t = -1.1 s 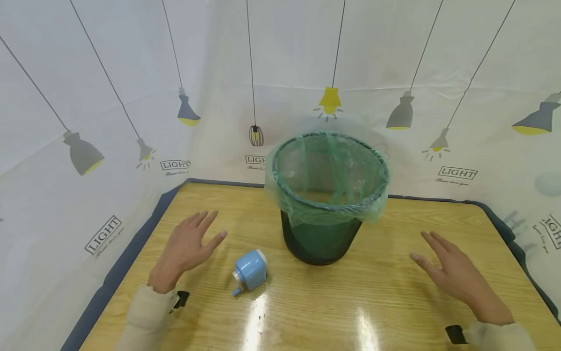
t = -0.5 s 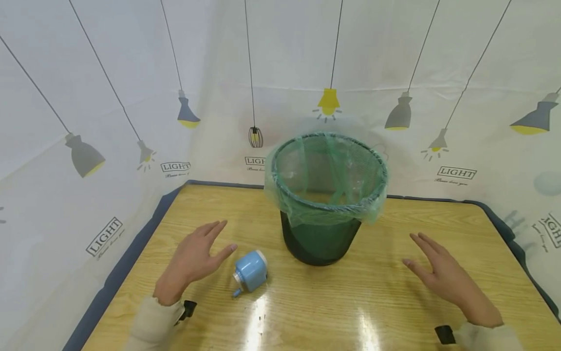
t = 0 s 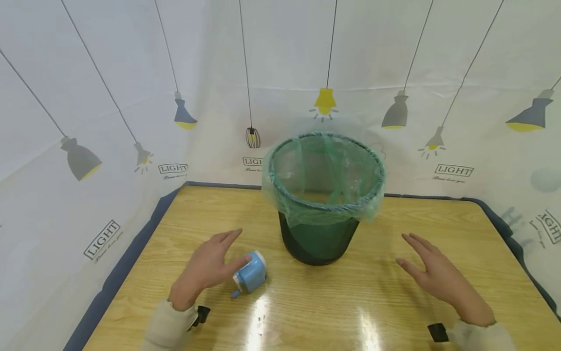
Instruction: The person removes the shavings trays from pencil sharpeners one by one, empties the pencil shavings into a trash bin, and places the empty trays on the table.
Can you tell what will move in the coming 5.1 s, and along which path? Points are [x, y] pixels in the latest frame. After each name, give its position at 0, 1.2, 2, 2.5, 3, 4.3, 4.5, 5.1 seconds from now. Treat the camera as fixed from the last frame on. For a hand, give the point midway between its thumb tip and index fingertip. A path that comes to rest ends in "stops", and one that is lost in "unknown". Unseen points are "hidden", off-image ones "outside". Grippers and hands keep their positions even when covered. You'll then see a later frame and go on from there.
blue pencil sharpener: [251, 272] [251, 270] [255, 270] [265, 267] [273, 263] [295, 261] [297, 262] [306, 266]
left hand: [248, 239] [260, 263] [262, 264] [272, 261] [280, 257] [300, 258] [302, 260] [311, 263]
right hand: [394, 243] [386, 246] [379, 249] [373, 249] [368, 247] [350, 254] [347, 255] [335, 264]

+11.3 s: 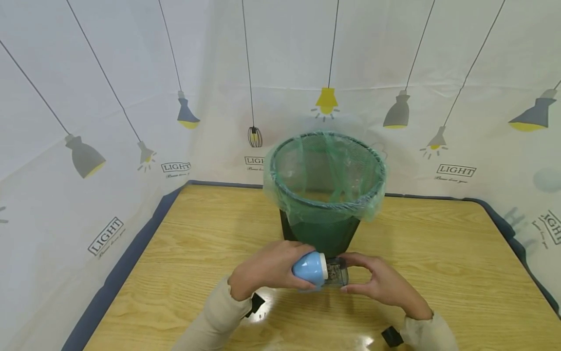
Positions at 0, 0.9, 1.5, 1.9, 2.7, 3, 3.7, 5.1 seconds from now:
blue pencil sharpener: [308, 270] [304, 270] [303, 274] [304, 276] [306, 281] [308, 282] [309, 287] [310, 288]
clear gray shavings tray: [336, 272] [341, 267] [349, 261] [352, 258] [361, 255] [362, 254] [366, 252] [367, 250]
left hand: [315, 268] [311, 268] [309, 271] [311, 273] [313, 277] [313, 278] [315, 282] [317, 283]
right hand: [337, 267] [345, 261] [353, 256] [356, 254] [363, 250] [364, 249] [369, 248] [369, 247]

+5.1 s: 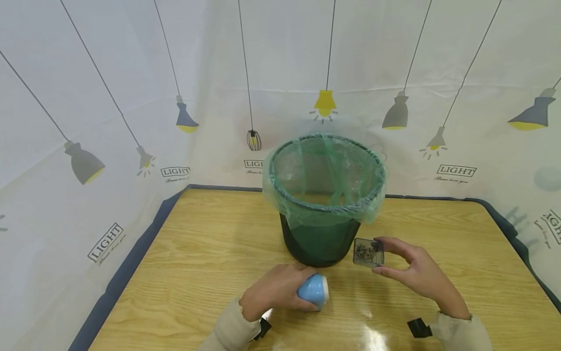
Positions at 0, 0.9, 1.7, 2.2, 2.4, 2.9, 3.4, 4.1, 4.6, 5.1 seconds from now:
clear gray shavings tray: [368, 253] [370, 252] [370, 252] [371, 251] [372, 251] [381, 246] [392, 236] [404, 222] [411, 214] [416, 207]
left hand: [318, 286] [319, 287] [314, 273] [294, 252] [288, 246] [274, 229] [272, 216] [282, 206] [292, 203] [297, 205]
right hand: [370, 249] [371, 248] [372, 248] [373, 247] [374, 246] [382, 243] [394, 233] [407, 220] [414, 213] [418, 206]

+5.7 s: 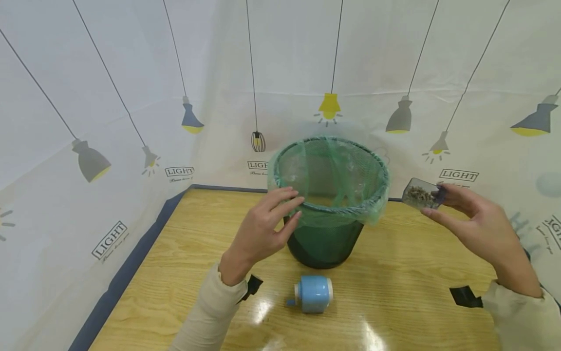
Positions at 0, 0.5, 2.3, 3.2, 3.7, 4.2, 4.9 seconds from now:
clear gray shavings tray: [423, 195] [416, 184] [370, 171] [361, 170] stops
right hand: [424, 195] [419, 184] [374, 173] [365, 171] stops

